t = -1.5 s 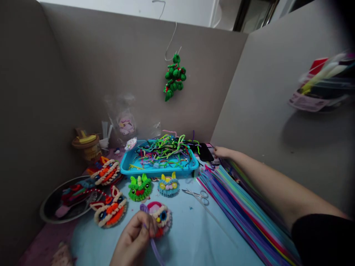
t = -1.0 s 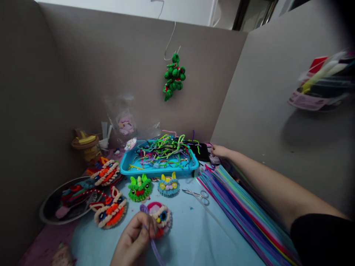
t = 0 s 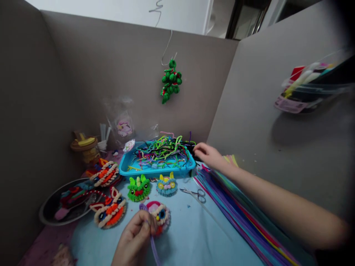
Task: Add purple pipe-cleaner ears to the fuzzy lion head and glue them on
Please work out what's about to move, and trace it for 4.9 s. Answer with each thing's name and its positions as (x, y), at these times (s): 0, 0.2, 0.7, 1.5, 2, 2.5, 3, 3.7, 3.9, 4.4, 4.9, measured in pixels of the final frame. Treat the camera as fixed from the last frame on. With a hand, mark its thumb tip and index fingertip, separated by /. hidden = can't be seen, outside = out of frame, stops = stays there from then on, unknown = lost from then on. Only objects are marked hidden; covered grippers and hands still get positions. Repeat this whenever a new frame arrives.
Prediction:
purple pipe cleaner: (145, 210) (145, 214) (166, 232) (171, 228) (172, 225) (173, 228) (172, 227) (174, 219) (176, 216) (172, 233) (169, 236)
left hand: (151, 220)/(150, 229) (153, 223)/(151, 228) (171, 236)/(162, 241) (173, 228)/(174, 228) (173, 233)/(170, 231) (168, 230)/(169, 241) (168, 231)/(170, 242) (169, 229)/(171, 235) (170, 233)/(171, 236) (168, 236)/(171, 244) (166, 237)/(169, 245)
right hand: (197, 154)/(193, 154) (167, 217)/(161, 207) (165, 235)/(171, 236) (173, 215)/(176, 226) (177, 213)/(180, 223) (175, 216)/(177, 222) (170, 225)/(175, 231) (170, 217)/(175, 227) (175, 212)/(178, 222) (175, 234)/(170, 233) (171, 240)/(165, 239)

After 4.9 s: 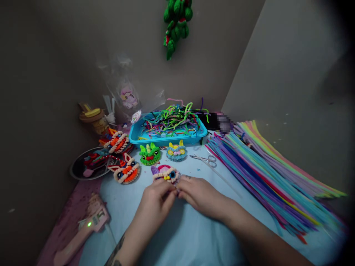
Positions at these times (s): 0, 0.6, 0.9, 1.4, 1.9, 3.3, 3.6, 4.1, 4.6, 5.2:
purple pipe cleaner: (177, 190) (176, 183) (175, 184) (175, 184) (178, 177) (179, 190) (182, 201) (180, 187) (179, 191) (176, 182)
left hand: (174, 190)/(178, 196) (172, 182)/(172, 186) (171, 180)/(169, 186) (171, 181)/(170, 187) (169, 184)/(169, 175) (177, 191)/(176, 202) (179, 206)/(179, 218) (176, 208)/(178, 218) (172, 197)/(175, 205) (173, 182)/(174, 179)
right hand: (180, 193)/(174, 192) (179, 183)/(181, 190) (181, 186)/(175, 180) (182, 186)/(175, 181) (182, 176)/(185, 184) (182, 188)/(186, 196) (186, 198)/(187, 206) (176, 194)/(177, 195) (181, 186)/(183, 188) (179, 181)/(178, 188)

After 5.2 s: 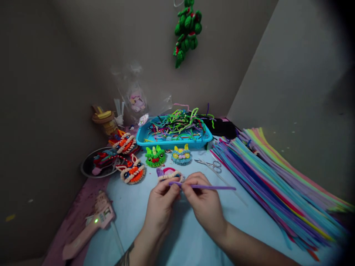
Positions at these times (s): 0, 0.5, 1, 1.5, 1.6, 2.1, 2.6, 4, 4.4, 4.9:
purple pipe cleaner: (181, 185) (165, 184) (179, 198) (185, 186) (185, 184) (185, 186) (187, 191) (184, 185) (187, 182) (185, 185)
left hand: (179, 184)/(179, 181) (174, 188)/(172, 187) (185, 202)/(180, 177) (189, 194)/(186, 192) (187, 193)/(184, 196) (184, 188)/(180, 199) (186, 192)/(180, 203) (178, 191)/(181, 197) (180, 188)/(182, 193) (179, 193)/(182, 196)
right hand: (184, 184)/(183, 190) (194, 181)/(188, 176) (183, 191)/(185, 200) (188, 177)/(190, 186) (189, 177)/(191, 186) (187, 181)/(185, 181) (189, 184)/(188, 186) (185, 182)/(185, 188) (182, 184)/(187, 193) (188, 186)/(186, 190)

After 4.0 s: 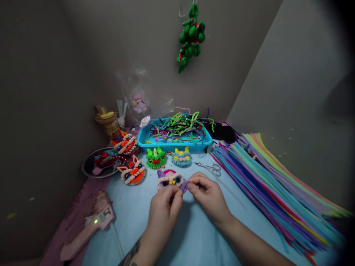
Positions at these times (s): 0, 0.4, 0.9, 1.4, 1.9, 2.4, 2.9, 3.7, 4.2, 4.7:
purple pipe cleaner: (185, 186) (188, 183) (186, 186) (183, 193) (182, 188) (190, 175) (182, 185) (181, 188) (191, 205) (185, 196)
left hand: (180, 192)/(182, 198) (181, 190)/(183, 194) (180, 194)/(183, 197) (180, 197)/(183, 193) (177, 187)/(179, 190) (181, 187)/(174, 180) (178, 187)/(181, 190) (176, 187)/(175, 198) (185, 200)/(185, 207) (180, 189)/(180, 196)
right hand: (186, 184)/(186, 189) (183, 186)/(187, 195) (188, 187)/(187, 192) (186, 195)/(181, 192) (181, 188)/(182, 195) (192, 176)/(196, 186) (184, 187)/(187, 196) (182, 192)/(187, 201) (184, 191)/(185, 193) (188, 193)/(189, 191)

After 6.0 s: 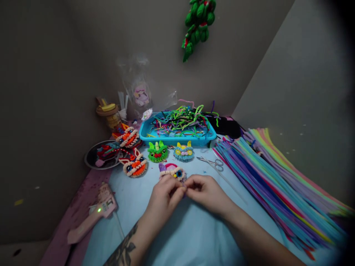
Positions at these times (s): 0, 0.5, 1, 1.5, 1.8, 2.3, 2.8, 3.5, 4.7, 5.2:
purple pipe cleaner: (185, 190) (186, 179) (184, 181) (186, 179) (187, 179) (187, 184) (187, 188) (185, 183) (183, 188) (184, 185)
left hand: (183, 187)/(184, 192) (185, 186)/(190, 191) (185, 187)/(186, 191) (185, 189)/(184, 192) (181, 187)/(181, 190) (186, 191)/(185, 190) (189, 196)/(186, 199) (185, 192)/(185, 190) (186, 196)/(177, 198) (187, 193)/(178, 196)
right hand: (183, 190)/(183, 191) (184, 181)/(187, 180) (184, 181)/(187, 181) (186, 178)/(189, 181) (187, 178)/(191, 182) (187, 183)/(193, 184) (186, 189)/(192, 189) (185, 183)/(192, 186) (188, 180)/(187, 186) (189, 176)/(185, 177)

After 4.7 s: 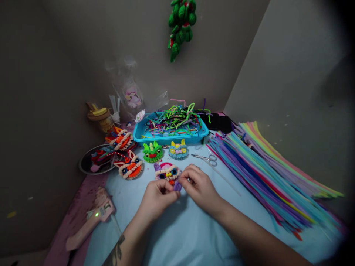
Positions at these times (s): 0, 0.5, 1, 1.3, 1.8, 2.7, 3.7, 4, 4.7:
right hand: (182, 178)/(181, 184) (182, 175)/(179, 175) (179, 181)/(184, 187) (180, 179)/(184, 188) (187, 169)/(179, 167) (178, 184)/(180, 188) (180, 188)/(183, 193) (179, 188)/(184, 192) (180, 178)/(179, 183)

